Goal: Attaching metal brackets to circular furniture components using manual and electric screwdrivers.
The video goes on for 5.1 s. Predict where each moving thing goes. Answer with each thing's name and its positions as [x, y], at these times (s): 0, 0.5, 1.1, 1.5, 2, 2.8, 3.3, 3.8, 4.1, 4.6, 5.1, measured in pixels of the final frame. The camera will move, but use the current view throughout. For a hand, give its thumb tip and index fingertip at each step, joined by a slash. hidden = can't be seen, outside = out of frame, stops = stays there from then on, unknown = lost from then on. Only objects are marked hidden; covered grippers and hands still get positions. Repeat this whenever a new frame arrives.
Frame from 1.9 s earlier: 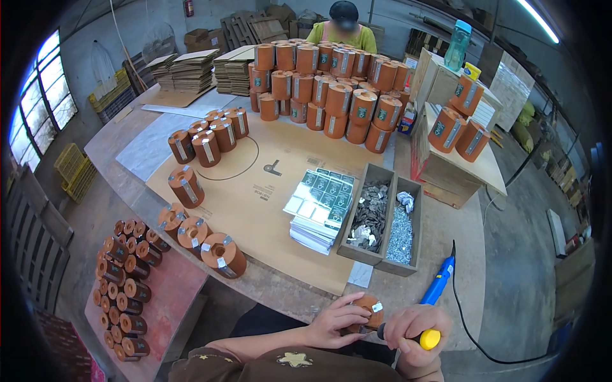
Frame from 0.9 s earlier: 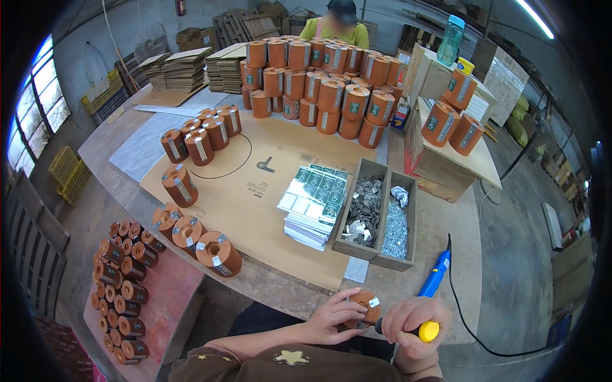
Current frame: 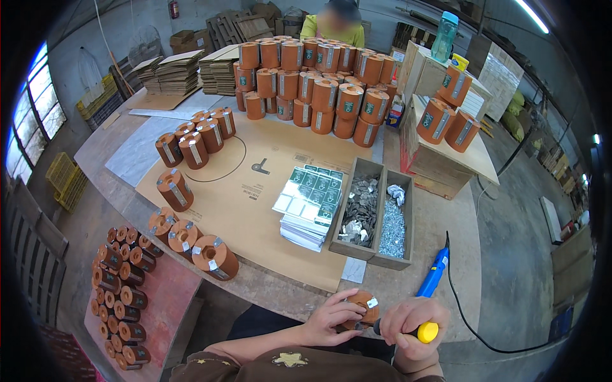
black and yellow manual screwdriver: [390, 328] [394, 329] [412, 329] [407, 331] [408, 331] [387, 373] outside outside [364, 381] [370, 373] outside
left hand: [358, 331]/[361, 317] [358, 331]/[362, 317] [356, 331]/[359, 319] [360, 324]/[361, 318] [360, 328]/[362, 317] [358, 329]/[358, 316] [350, 325]/[349, 310] stops
right hand: [392, 337]/[409, 330] [396, 335]/[412, 329] [393, 335]/[406, 329] [385, 336]/[400, 332] [384, 336]/[398, 330] [382, 379]/[385, 374] outside [351, 380]/[355, 370] [359, 378]/[362, 368] [363, 376]/[369, 367] [365, 378]/[371, 370]

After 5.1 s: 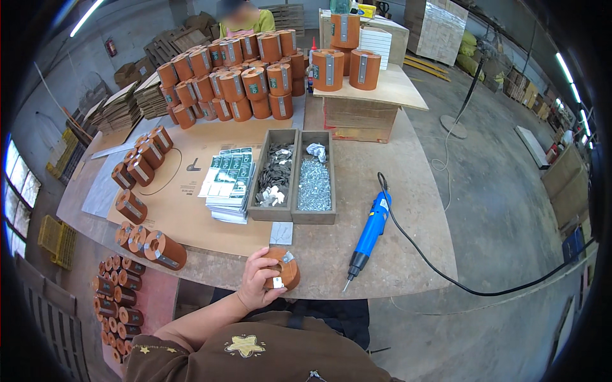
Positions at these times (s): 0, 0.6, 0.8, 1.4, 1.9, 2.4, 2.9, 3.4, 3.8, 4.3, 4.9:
black and yellow manual screwdriver: [373, 351] [382, 338] [385, 332] [383, 319] [278, 268] [294, 268] [283, 267] [261, 259] [256, 256] [262, 264] [248, 254]
orange wooden cylinder with metal brackets: [280, 270] [284, 265] [283, 268] [282, 256] [287, 262] [289, 260] [289, 262] [287, 257] [292, 260] [292, 268] [289, 261]
left hand: [287, 287]/[276, 273] [291, 286]/[281, 271] [292, 288]/[282, 274] [276, 277]/[279, 264] [289, 285]/[286, 271] [288, 282]/[286, 269] [286, 284]/[285, 271] [288, 282]/[286, 268] [293, 285]/[288, 268] [291, 291]/[289, 274] [288, 281]/[287, 268]
right hand: [367, 347]/[372, 337] [374, 339]/[380, 330] [380, 342]/[388, 331] [411, 351]/[438, 308] [294, 252]/[310, 236] [348, 263]/[318, 246] [328, 271]/[307, 249] [277, 255]/[292, 217] [263, 230]/[279, 223] [270, 253]/[282, 251] [266, 251]/[274, 237]

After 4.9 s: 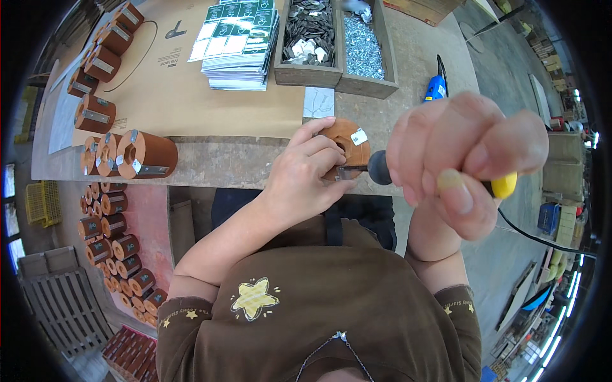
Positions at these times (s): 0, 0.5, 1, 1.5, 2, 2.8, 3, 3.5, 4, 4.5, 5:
black and yellow manual screwdriver: [388, 169] [398, 170] [392, 188] [477, 210] [452, 209] [412, 188] [408, 191] [409, 189] [391, 194] [385, 203] [403, 178]
left hand: [342, 177]/[342, 159] [340, 179]/[343, 157] [339, 179]/[336, 160] [307, 163]/[328, 145] [334, 179]/[340, 159] stops
right hand: [453, 173]/[486, 152] [449, 164]/[484, 140] [437, 157]/[473, 144] [553, 226]/[564, 223] [534, 219]/[543, 211] [500, 185]/[511, 182] [495, 189]/[509, 190] [497, 181]/[511, 177] [458, 216]/[479, 164] [458, 314]/[458, 211] [499, 154]/[495, 142]

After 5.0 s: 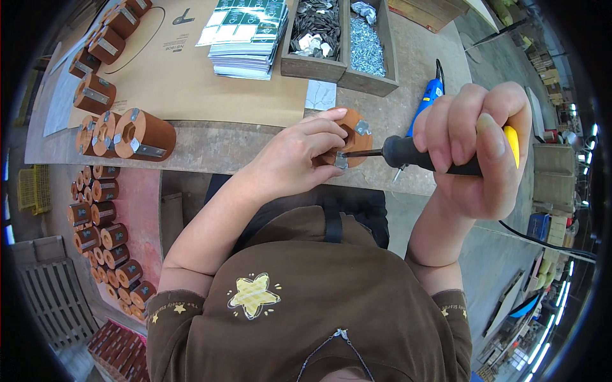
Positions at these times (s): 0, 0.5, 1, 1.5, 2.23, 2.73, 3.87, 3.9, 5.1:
black and yellow manual screwdriver: [409, 153] [400, 158] [383, 143] [391, 139] [408, 145] [496, 168] [471, 131] [471, 131] [480, 199]
orange wooden cylinder with metal brackets: [348, 138] [346, 138] [347, 138] [345, 138] [347, 141] [346, 134] [93, 69] [91, 72] [89, 75]
orange wooden cylinder with metal brackets: [95, 94] [95, 94] [95, 94] [95, 94] [95, 94] [95, 94] [95, 94] [95, 94] [311, 138]
left hand: [331, 168]/[340, 147] [333, 169]/[339, 150] [336, 170]/[340, 152] [339, 168]/[339, 154] [341, 176]/[339, 155] [331, 160]/[338, 143] [98, 73]/[88, 71] [94, 73]/[86, 70] [300, 177]/[305, 145]
right hand: [495, 130]/[491, 121] [470, 188]/[491, 134] [451, 193]/[480, 155] [439, 171]/[466, 128] [462, 147]/[475, 113] [557, 189]/[560, 180] [524, 114]/[522, 123] [523, 113]/[521, 122] [532, 202]/[533, 203]

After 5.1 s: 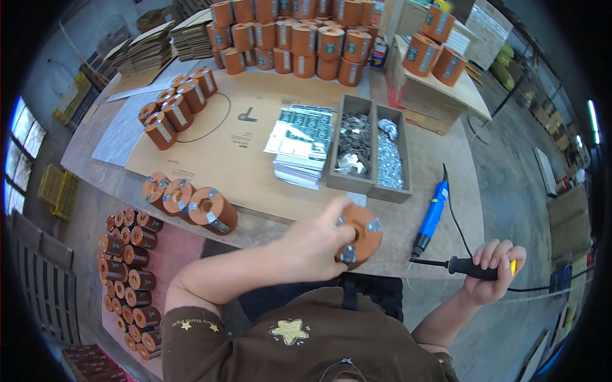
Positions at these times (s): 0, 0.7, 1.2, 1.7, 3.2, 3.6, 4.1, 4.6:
black and yellow manual screwdriver: [466, 266] [454, 278] [437, 268] [430, 266] [409, 247] [421, 257] [416, 248] [447, 259]
orange wooden cylinder with metal brackets: [356, 235] [383, 249] [383, 249] [382, 248] [383, 247] [383, 247] [384, 248] [373, 249]
left hand: [343, 260]/[349, 240] [374, 270]/[380, 253] [374, 270]/[380, 257] [375, 270]/[380, 258] [377, 276]/[382, 258] [375, 275]/[381, 260] [378, 273]/[383, 258] [352, 265]/[369, 251]
right hand: [506, 258]/[508, 259] [512, 275]/[508, 266] [487, 261]/[487, 256] [481, 261]/[478, 257] [455, 255]/[455, 238] [462, 293]/[472, 268] [456, 260]/[467, 244] [502, 260]/[497, 263]

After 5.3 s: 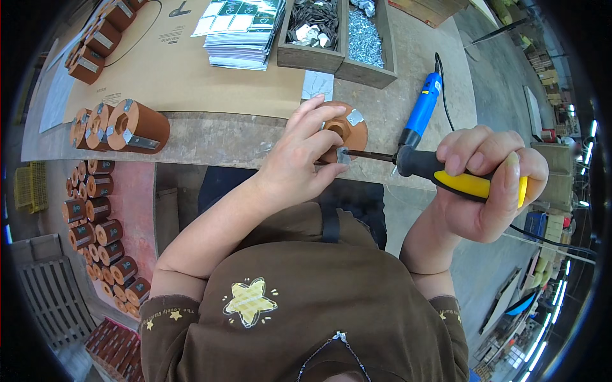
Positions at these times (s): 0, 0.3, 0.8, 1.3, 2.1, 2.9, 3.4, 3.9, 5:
black and yellow manual screwdriver: [426, 164] [421, 157] [404, 147] [383, 134] [399, 123] [438, 150] [414, 152] [404, 147] [372, 123]
orange wooden cylinder with metal brackets: [340, 131] [342, 130] [341, 132] [342, 132] [340, 132] [327, 131] [324, 131] [325, 132] [328, 134]
left hand: [337, 166]/[338, 146] [337, 166]/[338, 146] [337, 169]/[340, 147] [342, 173]/[342, 147] [347, 163]/[337, 149] [324, 162]/[329, 135] [328, 162]/[320, 142] [329, 162]/[322, 143] [328, 169]/[320, 152]
right hand: [517, 172]/[512, 164] [514, 164]/[509, 160] [475, 189]/[495, 138] [487, 199]/[487, 118] [494, 165]/[485, 97] [533, 178]/[526, 154] [515, 174]/[506, 150] [508, 166]/[499, 140] [452, 133]/[481, 83]

